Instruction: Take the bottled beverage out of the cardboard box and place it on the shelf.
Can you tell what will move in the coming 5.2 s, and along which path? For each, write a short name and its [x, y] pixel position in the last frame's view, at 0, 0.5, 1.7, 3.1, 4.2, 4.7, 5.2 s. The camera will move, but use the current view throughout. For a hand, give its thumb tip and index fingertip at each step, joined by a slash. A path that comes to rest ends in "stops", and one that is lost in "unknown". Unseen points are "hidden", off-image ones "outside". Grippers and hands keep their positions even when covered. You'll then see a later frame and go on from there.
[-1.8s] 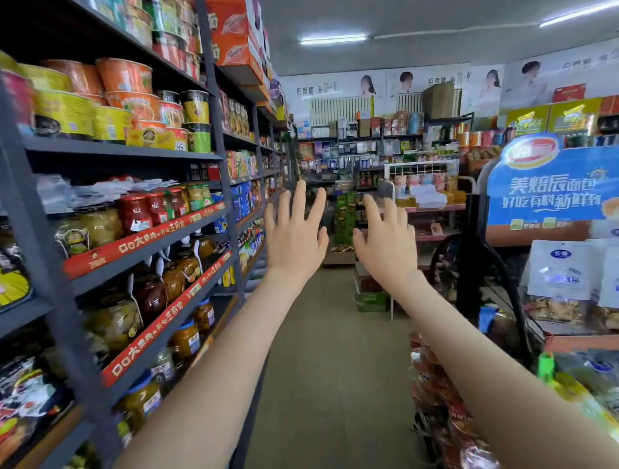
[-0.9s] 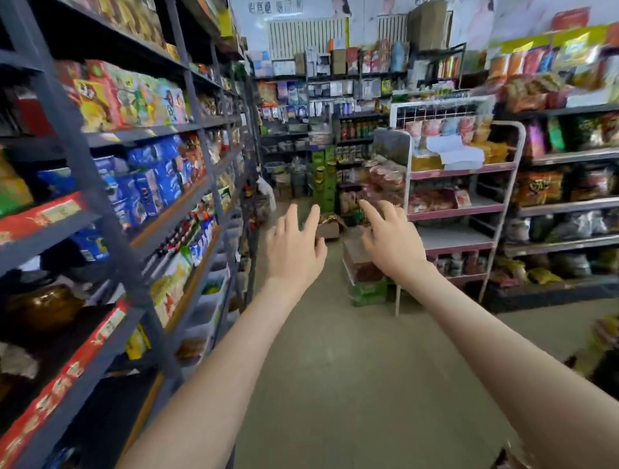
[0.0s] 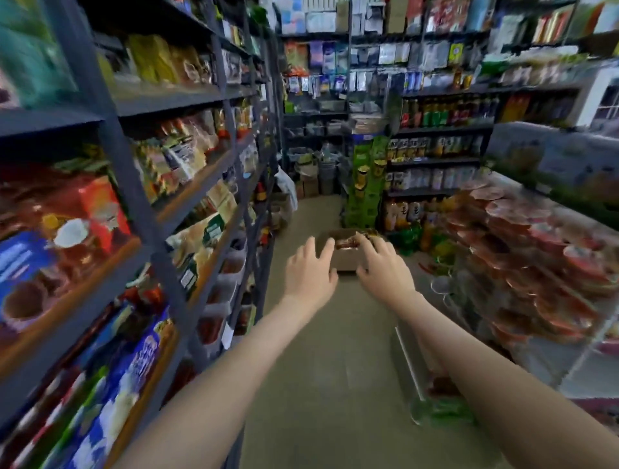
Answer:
gold and red drink bottle with white cap: hidden hidden hidden hidden [356, 235] [368, 202] [392, 147]
gold and red drink bottle with white cap: hidden hidden hidden hidden [363, 245] [371, 204] [390, 145]
left hand: [334, 266]/[329, 234] [343, 189]/[342, 175] [396, 153]/[397, 145] [381, 177]/[373, 176] [368, 240]/[361, 244] [374, 202]/[366, 205] [398, 149]/[389, 143]
right hand: [361, 262]/[360, 234] [355, 193]/[356, 180] [408, 157]/[411, 151] [383, 175]/[375, 173] [363, 237]/[355, 233] [371, 201]/[366, 200] [399, 148]/[388, 149]

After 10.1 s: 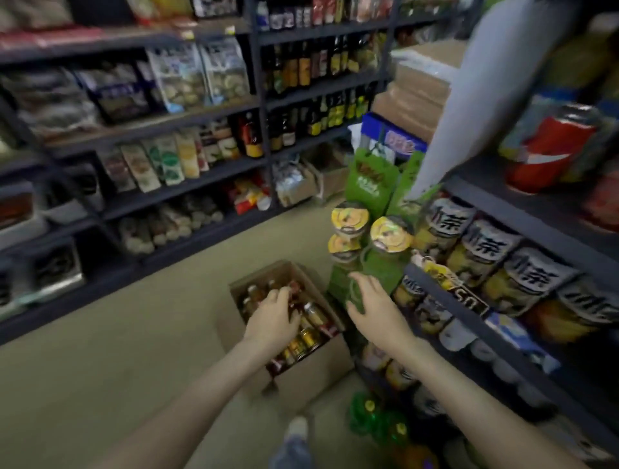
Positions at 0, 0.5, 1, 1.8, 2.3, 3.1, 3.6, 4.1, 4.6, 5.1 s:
gold and red drink bottle with white cap: hidden [298, 288] [314, 314] [274, 303] [233, 321] [291, 274] outside hidden outside hidden
gold and red drink bottle with white cap: hidden [261, 299] [261, 299] [261, 299] [260, 299] [322, 276] outside hidden outside outside
right hand: [347, 296]/[348, 269] [297, 309]/[300, 297] [311, 323]/[317, 307] [272, 305]/[276, 295] [254, 308]/[266, 296] [309, 291]/[325, 274] outside unknown

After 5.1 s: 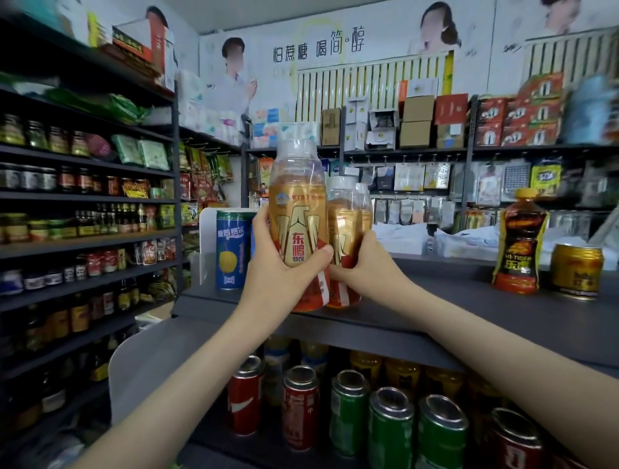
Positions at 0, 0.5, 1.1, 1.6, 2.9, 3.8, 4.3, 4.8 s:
gold and red drink bottle with white cap: [300, 220] [374, 219] [405, 240] [392, 238] [392, 236] hidden hidden hidden
left hand: [328, 249]/[274, 197] [402, 250]/[356, 185] [363, 266]/[353, 204] [364, 273]/[369, 223] [376, 279]/[369, 216] outside unknown
right hand: [320, 266]/[347, 242] [368, 235]/[372, 215] [391, 251]/[411, 232] [381, 267]/[390, 207] [402, 279]/[394, 220] outside unknown

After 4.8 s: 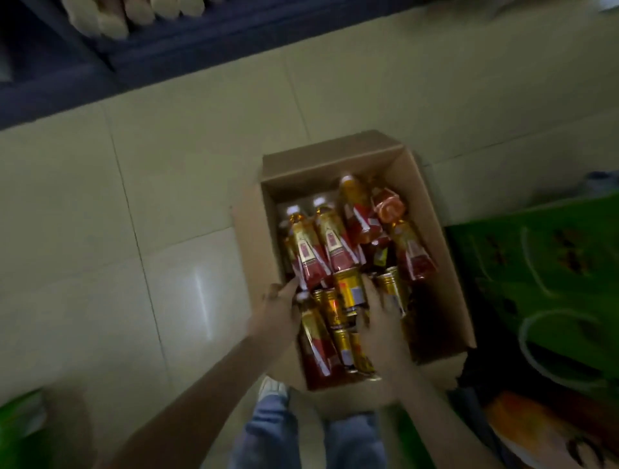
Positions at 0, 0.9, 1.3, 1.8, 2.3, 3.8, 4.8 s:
gold and red drink bottle with white cap: [308, 250] [299, 237] [278, 249] [195, 155] hidden hidden hidden
gold and red drink bottle with white cap: [336, 237] [329, 227] [328, 218] [444, 147] hidden hidden hidden
left hand: [297, 302]/[299, 273] [317, 254]/[308, 229] [288, 260]/[275, 229] [211, 196]/[159, 47] unknown
right hand: [358, 306]/[364, 268] [322, 264]/[319, 225] [318, 251]/[317, 212] [356, 293]/[535, 61] unknown

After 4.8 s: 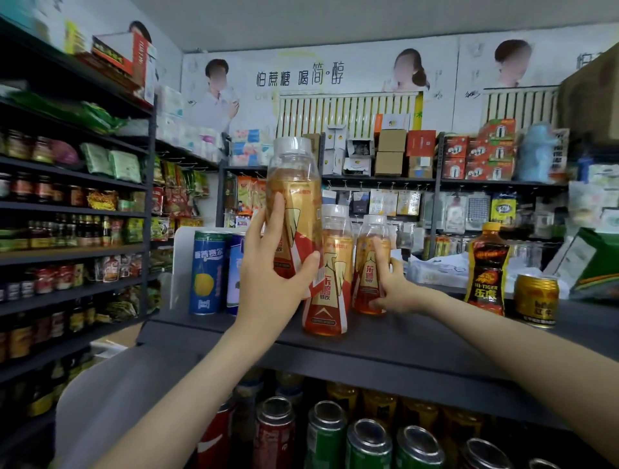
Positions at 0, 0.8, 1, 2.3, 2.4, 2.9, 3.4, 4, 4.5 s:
gold and red drink bottle with white cap: [293, 213] [394, 267] [385, 274] [372, 269] [372, 269] hidden hidden hidden hidden
left hand: [318, 252]/[282, 191] [387, 281]/[365, 217] [353, 300]/[342, 236] [333, 315]/[318, 264] [311, 351]/[303, 309] outside outside outside outside
right hand: [371, 305]/[375, 235] [384, 273]/[389, 248] [376, 282]/[380, 256] [349, 309]/[370, 250] [332, 343]/[340, 288] outside outside outside outside

